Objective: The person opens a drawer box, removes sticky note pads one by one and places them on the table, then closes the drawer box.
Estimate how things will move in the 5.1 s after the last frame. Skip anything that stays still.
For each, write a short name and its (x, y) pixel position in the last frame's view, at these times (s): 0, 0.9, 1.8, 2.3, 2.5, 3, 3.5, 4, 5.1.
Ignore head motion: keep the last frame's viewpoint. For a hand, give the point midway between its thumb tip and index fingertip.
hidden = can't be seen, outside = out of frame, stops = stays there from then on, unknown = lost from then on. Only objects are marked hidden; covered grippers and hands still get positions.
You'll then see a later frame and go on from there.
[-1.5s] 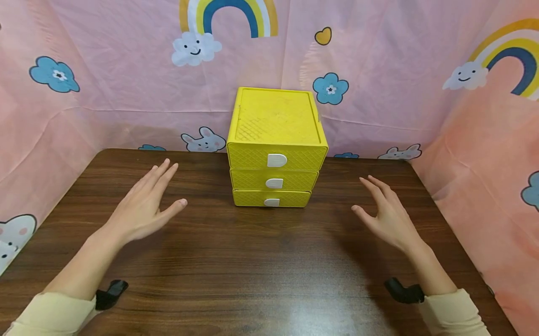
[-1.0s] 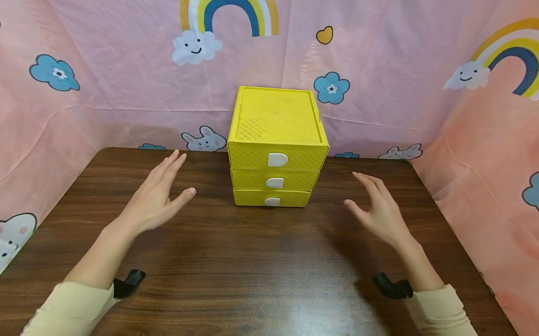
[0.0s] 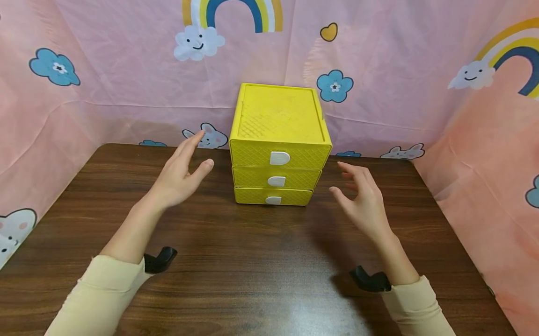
left hand: (201, 146) (216, 119) (224, 111) (225, 109) (227, 109) stops
right hand: (326, 177) (306, 170) (286, 163) (280, 160) (278, 159) (276, 157) (274, 156) (275, 156) (275, 161)

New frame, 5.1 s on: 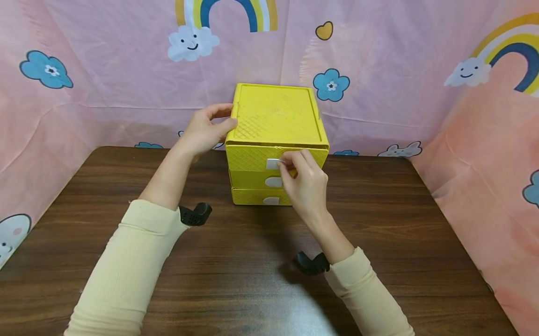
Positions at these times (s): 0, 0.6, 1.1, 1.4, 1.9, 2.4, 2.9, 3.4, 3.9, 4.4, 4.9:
yellow plastic drawer with white handle: (275, 159) (277, 162) (277, 163) (277, 165) (276, 167) (277, 170) (277, 172) (278, 175) (277, 178) (277, 181) (277, 184)
right hand: (273, 161) (273, 169) (273, 173) (273, 177) (273, 182) (272, 187) (273, 191) (275, 197) (276, 203) (275, 207) (275, 213)

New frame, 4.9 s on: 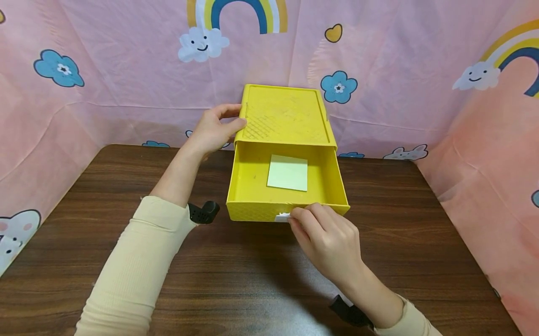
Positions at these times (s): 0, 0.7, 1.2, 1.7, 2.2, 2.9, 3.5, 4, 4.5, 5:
yellow plastic drawer with white handle: (286, 185) (287, 189) (287, 193) (287, 196) stops
right hand: (284, 214) (286, 225) (285, 236) (284, 242) (285, 248) (283, 251) (283, 251) (278, 256) (280, 257) (283, 257)

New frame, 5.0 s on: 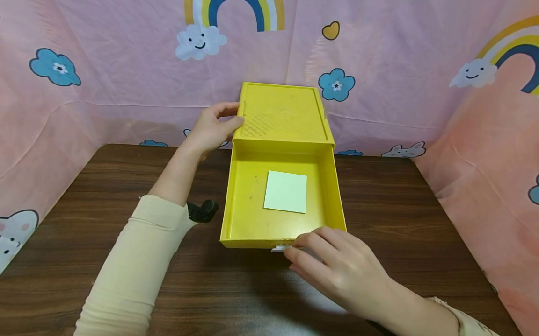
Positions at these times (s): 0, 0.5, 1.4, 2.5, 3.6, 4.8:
right hand: (281, 253) (284, 246) (278, 235) (275, 205) (265, 193) (266, 199)

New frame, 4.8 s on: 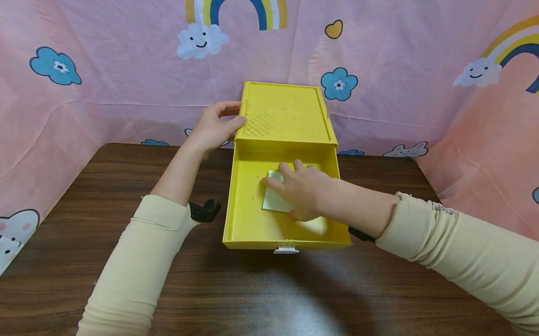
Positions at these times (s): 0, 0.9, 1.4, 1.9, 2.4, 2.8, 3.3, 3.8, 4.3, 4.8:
pale green sticky note pad: (284, 193) (285, 190) (289, 187) (298, 185) (311, 179) (328, 171) (347, 165) (359, 164) (365, 165) (361, 175)
right hand: (268, 199) (268, 195) (271, 194) (281, 191) (297, 187) (311, 179) (329, 173) (342, 171) (347, 171) (344, 180)

